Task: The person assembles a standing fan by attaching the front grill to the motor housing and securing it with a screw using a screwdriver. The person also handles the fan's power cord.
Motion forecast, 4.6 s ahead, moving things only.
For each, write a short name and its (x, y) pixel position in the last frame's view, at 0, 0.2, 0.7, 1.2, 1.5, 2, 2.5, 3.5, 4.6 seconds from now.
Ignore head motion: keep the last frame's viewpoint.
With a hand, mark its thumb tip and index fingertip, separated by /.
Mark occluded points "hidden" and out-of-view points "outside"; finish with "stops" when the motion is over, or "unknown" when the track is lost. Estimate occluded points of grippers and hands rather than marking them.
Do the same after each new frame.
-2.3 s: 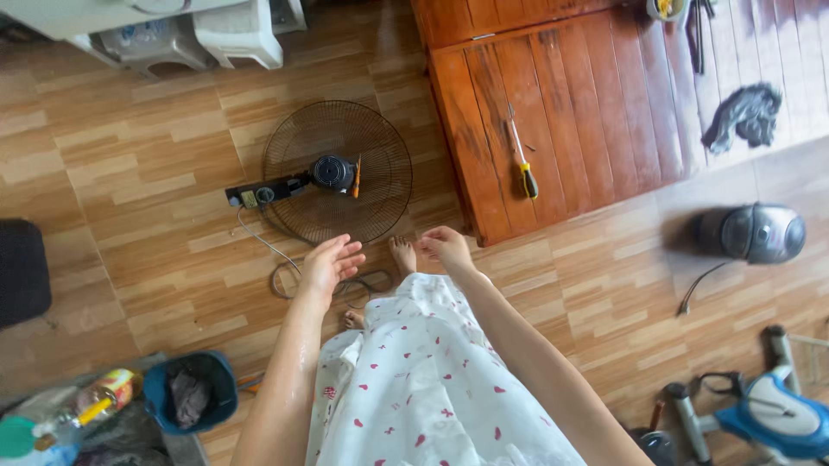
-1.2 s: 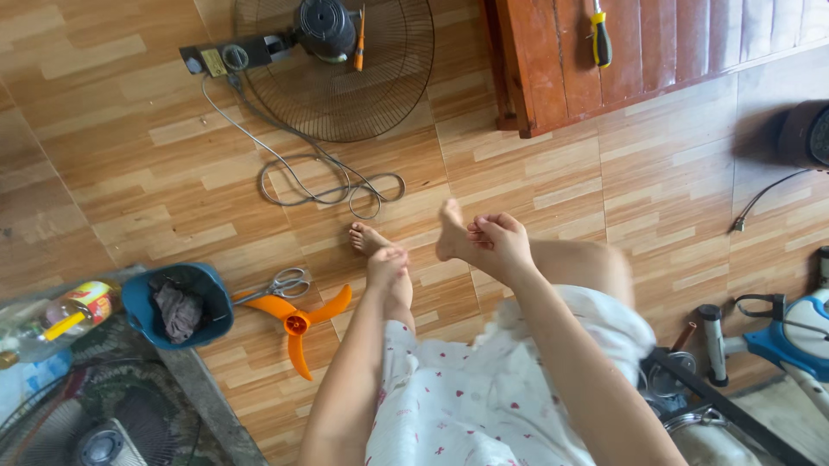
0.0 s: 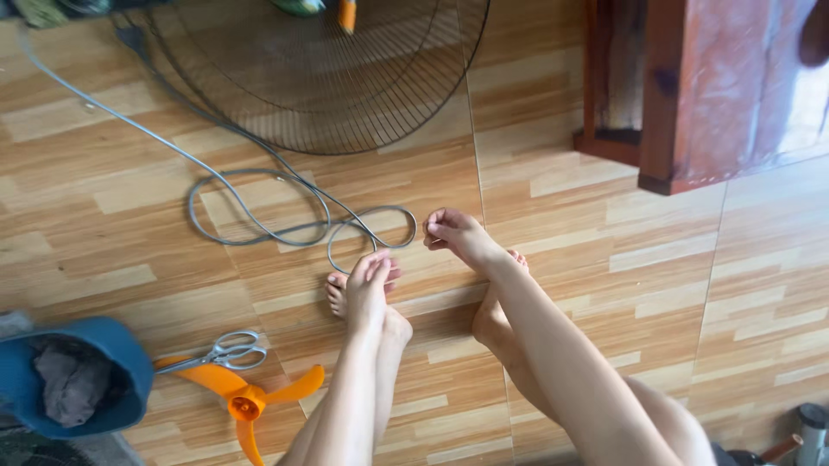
tiny dark screw: (429, 233) (430, 269) hidden hidden hidden hidden hidden hidden hidden
right hand: (430, 226)/(428, 224) (436, 265)/(437, 263) unknown

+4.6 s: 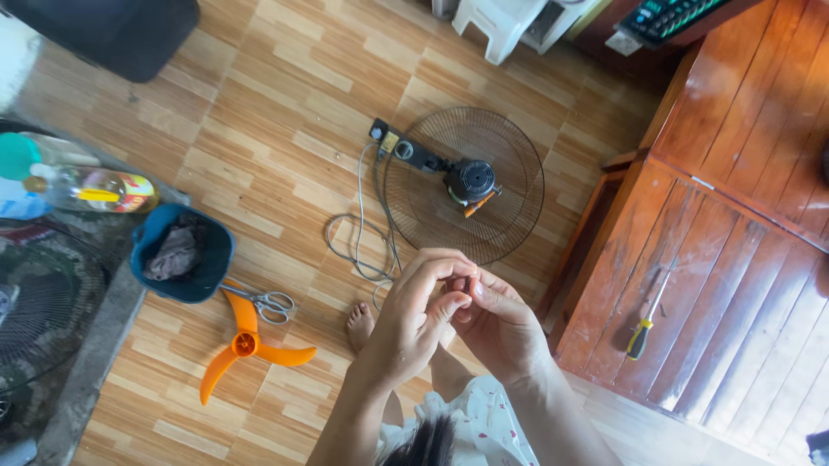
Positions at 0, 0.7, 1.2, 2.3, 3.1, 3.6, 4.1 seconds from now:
tiny dark screw: (474, 281) outside outside outside hidden hidden hidden
left hand: (466, 293)/(465, 268) outside outside outside outside outside outside
right hand: (480, 279)/(463, 278) outside outside outside outside outside outside

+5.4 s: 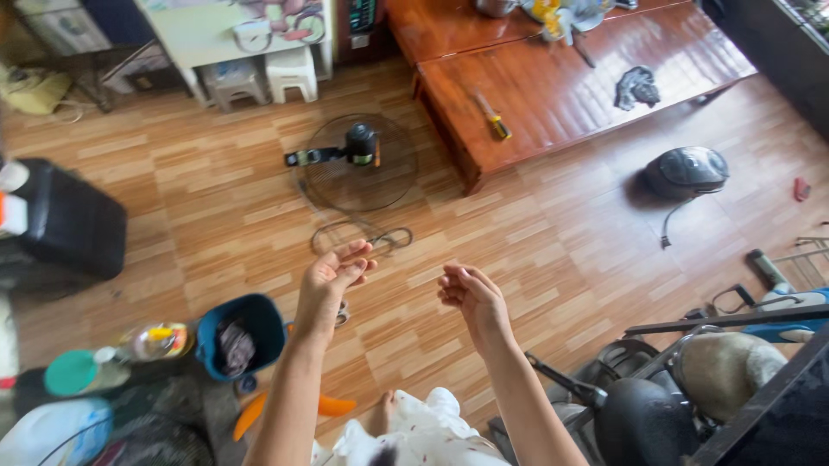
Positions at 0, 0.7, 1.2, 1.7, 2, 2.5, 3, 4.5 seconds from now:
yellow and black screwdriver: (494, 118) (494, 118) (494, 118) (494, 118) (494, 118) (482, 124) (499, 118) (576, 100)
left hand: (361, 262)/(363, 242) (473, 92)/(475, 94) (457, 52)/(459, 57) (455, 75)/(454, 82) (442, 124)/(441, 127) (443, 141)/(441, 142) (468, 140)/(464, 136) (465, 137)/(463, 137)
right hand: (464, 269)/(447, 267) (536, 157)/(524, 160) (511, 129)/(505, 133) (493, 134)/(494, 139) (483, 148)/(489, 151) (473, 152)/(481, 151) (492, 143)/(498, 144) (486, 154)/(482, 150)

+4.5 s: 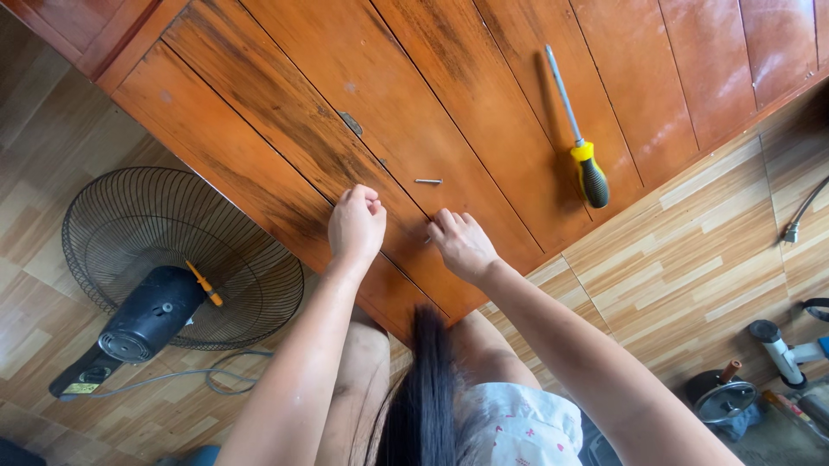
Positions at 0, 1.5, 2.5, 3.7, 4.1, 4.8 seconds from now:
long silver screw: (429, 239) (426, 232) (454, 147) stops
left hand: (378, 205)/(373, 202) (426, 235)/(418, 234) (424, 198)/(412, 190) outside outside (215, 413)/(228, 394)
right hand: (445, 243)/(435, 231) (458, 197)/(458, 189) (515, 209)/(511, 206) outside (354, 448)/(353, 432) (266, 293)/(251, 274)

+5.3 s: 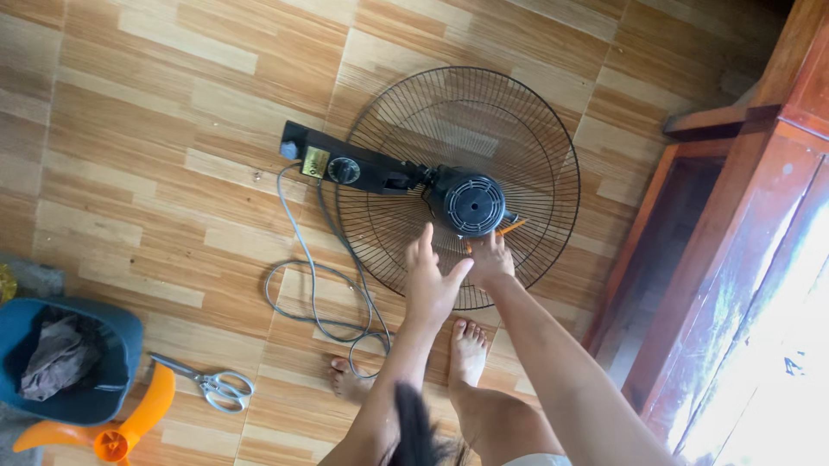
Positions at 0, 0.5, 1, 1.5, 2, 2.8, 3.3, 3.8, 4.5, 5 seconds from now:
black fan body with wire grill and cord: (461, 198) (461, 198) (466, 204) (451, 208) (439, 206) (459, 238) (586, 424) hidden hidden hidden
small orange tester screwdriver: (503, 232) (589, 224) (769, 286) (739, 300) stops
left hand: (472, 265)/(428, 226) (472, 250)/(480, 174) (472, 244)/(477, 182) (463, 253)/(470, 193) (400, 205)/(383, 185) (362, 192)/(386, 184) (357, 354)/(433, 318) outside unknown
right hand: (471, 266)/(467, 238) (553, 263)/(559, 257) (704, 295)/(720, 290) (481, 250)/(487, 232) (490, 231)/(488, 223) (508, 271)/(506, 264) outside unknown

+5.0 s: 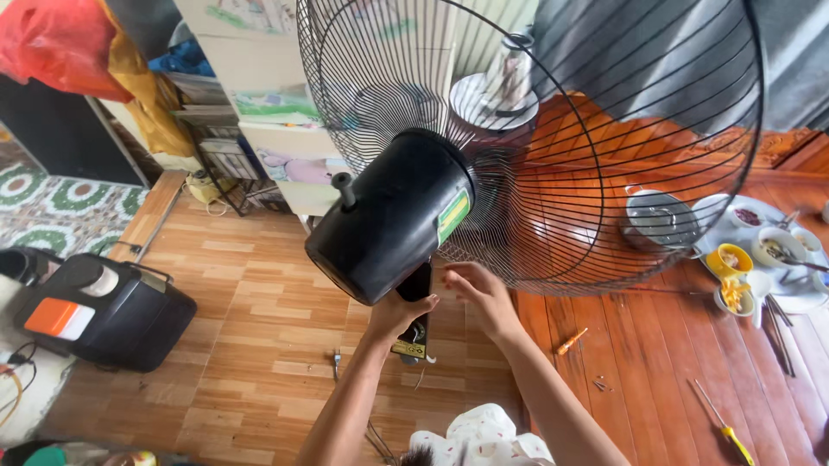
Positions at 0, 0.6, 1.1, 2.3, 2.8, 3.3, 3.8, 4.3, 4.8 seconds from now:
black fan body with wire grill and cord: (421, 201) (349, 222) (276, 248) (327, 254) (451, 299) (453, 325) (443, 347) (440, 352) (432, 346)
left hand: (437, 302)/(422, 270) (403, 327)/(387, 285) (333, 359)/(337, 317) (336, 340)/(368, 326) (438, 349)/(456, 364) (443, 358)/(460, 369) (431, 359)/(452, 365) (426, 365)/(446, 370) (418, 361)/(439, 359)
right hand: (452, 277)/(450, 265) (383, 275)/(371, 267) (335, 273)/(309, 289) (351, 312)/(346, 287) (451, 336)/(448, 323) (455, 351)/(449, 344) (450, 364)/(448, 355) (464, 364)/(462, 362) (445, 355)/(435, 346)

